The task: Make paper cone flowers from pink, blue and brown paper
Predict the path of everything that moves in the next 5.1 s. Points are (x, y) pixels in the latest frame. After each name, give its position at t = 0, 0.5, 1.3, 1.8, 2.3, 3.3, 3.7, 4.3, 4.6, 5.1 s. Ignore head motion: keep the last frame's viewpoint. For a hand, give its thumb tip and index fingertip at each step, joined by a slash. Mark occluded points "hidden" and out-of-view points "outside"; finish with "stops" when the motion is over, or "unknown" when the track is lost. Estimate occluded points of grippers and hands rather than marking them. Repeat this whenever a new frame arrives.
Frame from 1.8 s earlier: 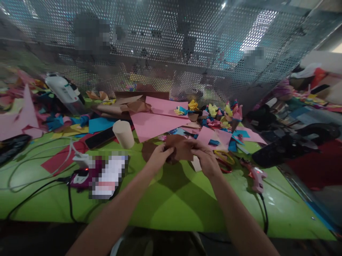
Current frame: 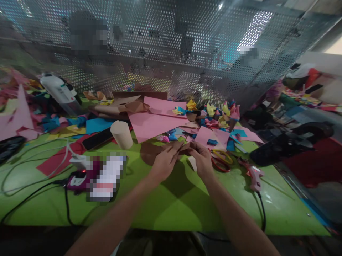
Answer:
left hand: (179, 153)/(184, 143) (175, 156)/(181, 142) (181, 150)/(183, 144) (173, 146)/(175, 144) (176, 149)/(178, 141) (182, 153)/(180, 140) (179, 149)/(180, 149) (180, 158)/(185, 152) (183, 156)/(185, 156) (175, 151)/(179, 146)
right hand: (186, 148)/(186, 150) (185, 148)/(187, 152) (183, 148)/(186, 156) (180, 151)/(180, 151) (181, 150)/(183, 150) (188, 145)/(191, 147) (191, 143)/(192, 146) (190, 143)/(191, 148) (193, 142)/(195, 148) (190, 145)/(190, 147)

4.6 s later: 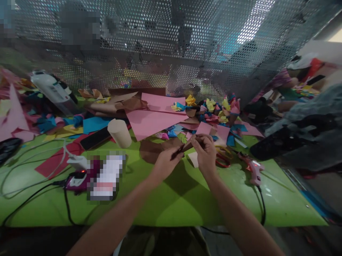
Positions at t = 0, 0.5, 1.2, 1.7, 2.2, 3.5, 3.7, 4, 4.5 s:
left hand: (183, 153)/(185, 153) (175, 148)/(178, 143) (178, 147)/(176, 147) (175, 143)/(174, 146) (175, 142)/(173, 146) (176, 146)/(172, 146) (176, 146)/(172, 145) (175, 144)/(175, 145) (177, 150)/(178, 152)

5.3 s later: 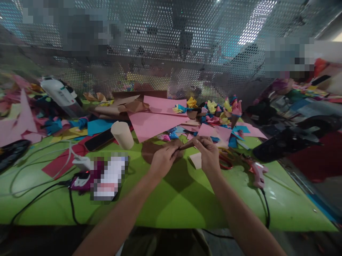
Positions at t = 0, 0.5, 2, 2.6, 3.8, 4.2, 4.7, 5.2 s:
brown paper piece: (185, 146) (185, 149) (179, 147) (179, 148) (185, 145) (183, 146) stops
left hand: (176, 152)/(180, 149) (180, 154)/(181, 156) (181, 153)/(182, 142) (180, 156)/(182, 148) (181, 148)/(180, 156) (180, 154)/(180, 148) (177, 145)/(178, 143) (174, 145)/(176, 144)
right hand: (194, 139)/(197, 149) (191, 141)/(195, 147) (181, 150)/(182, 146) (179, 152)/(183, 152) (192, 141)/(192, 142) (191, 142)/(191, 144) (186, 146)/(185, 146) (186, 146)/(189, 150)

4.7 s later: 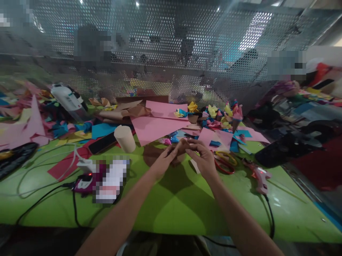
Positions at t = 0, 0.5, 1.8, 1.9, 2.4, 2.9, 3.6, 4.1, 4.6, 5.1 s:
left hand: (178, 149)/(179, 146) (175, 148)/(178, 148) (177, 149)/(177, 159) (178, 151)/(178, 159) (174, 153)/(175, 157) (176, 149)/(177, 155) (172, 156)/(174, 159) (174, 155)/(176, 159) (174, 158)/(178, 157) (184, 161)/(183, 152)
right hand: (186, 150)/(186, 150) (187, 150)/(190, 154) (189, 146)/(190, 149) (190, 145)/(190, 148) (191, 145)/(190, 148) (190, 146)/(189, 148) (191, 146)/(191, 149) (192, 146)/(192, 150) (189, 148)/(189, 152) (179, 156)/(180, 158)

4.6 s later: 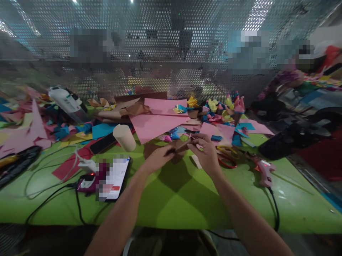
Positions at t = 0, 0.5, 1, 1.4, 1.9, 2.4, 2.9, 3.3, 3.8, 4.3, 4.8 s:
left hand: (174, 155)/(178, 153) (184, 157)/(183, 148) (186, 157)/(184, 144) (185, 157)/(184, 146) (185, 157)/(185, 149) (184, 158)/(182, 150) (182, 159)/(177, 158) (178, 150)/(176, 156) (175, 148)/(173, 150) (175, 150)/(178, 146) (177, 150)/(179, 146)
right hand: (189, 144)/(189, 148) (179, 152)/(180, 154) (181, 153)/(181, 154) (181, 153)/(182, 153) (180, 152)/(181, 153) (181, 152)/(181, 151) (179, 156)/(178, 160) (188, 144)/(187, 144) (190, 143)/(189, 143) (189, 143)/(189, 145) (188, 144)/(188, 146)

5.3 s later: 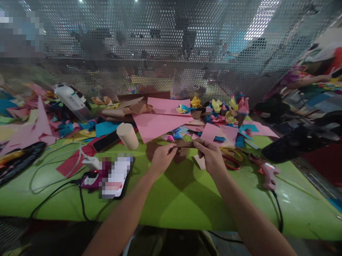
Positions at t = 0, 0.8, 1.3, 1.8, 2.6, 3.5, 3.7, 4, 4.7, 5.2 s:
left hand: (176, 149)/(179, 150) (179, 149)/(175, 156) (177, 151)/(178, 154) (178, 158)/(179, 160) (183, 154)/(186, 148) (184, 155)/(186, 149) stops
right hand: (193, 142)/(193, 144) (192, 142)/(192, 146) (192, 142)/(192, 145) (185, 150)/(185, 153) (185, 149)/(187, 145) (186, 151)/(186, 149) (186, 151)/(186, 152) (187, 152)/(187, 153) (186, 150)/(189, 154) (184, 150)/(186, 151)

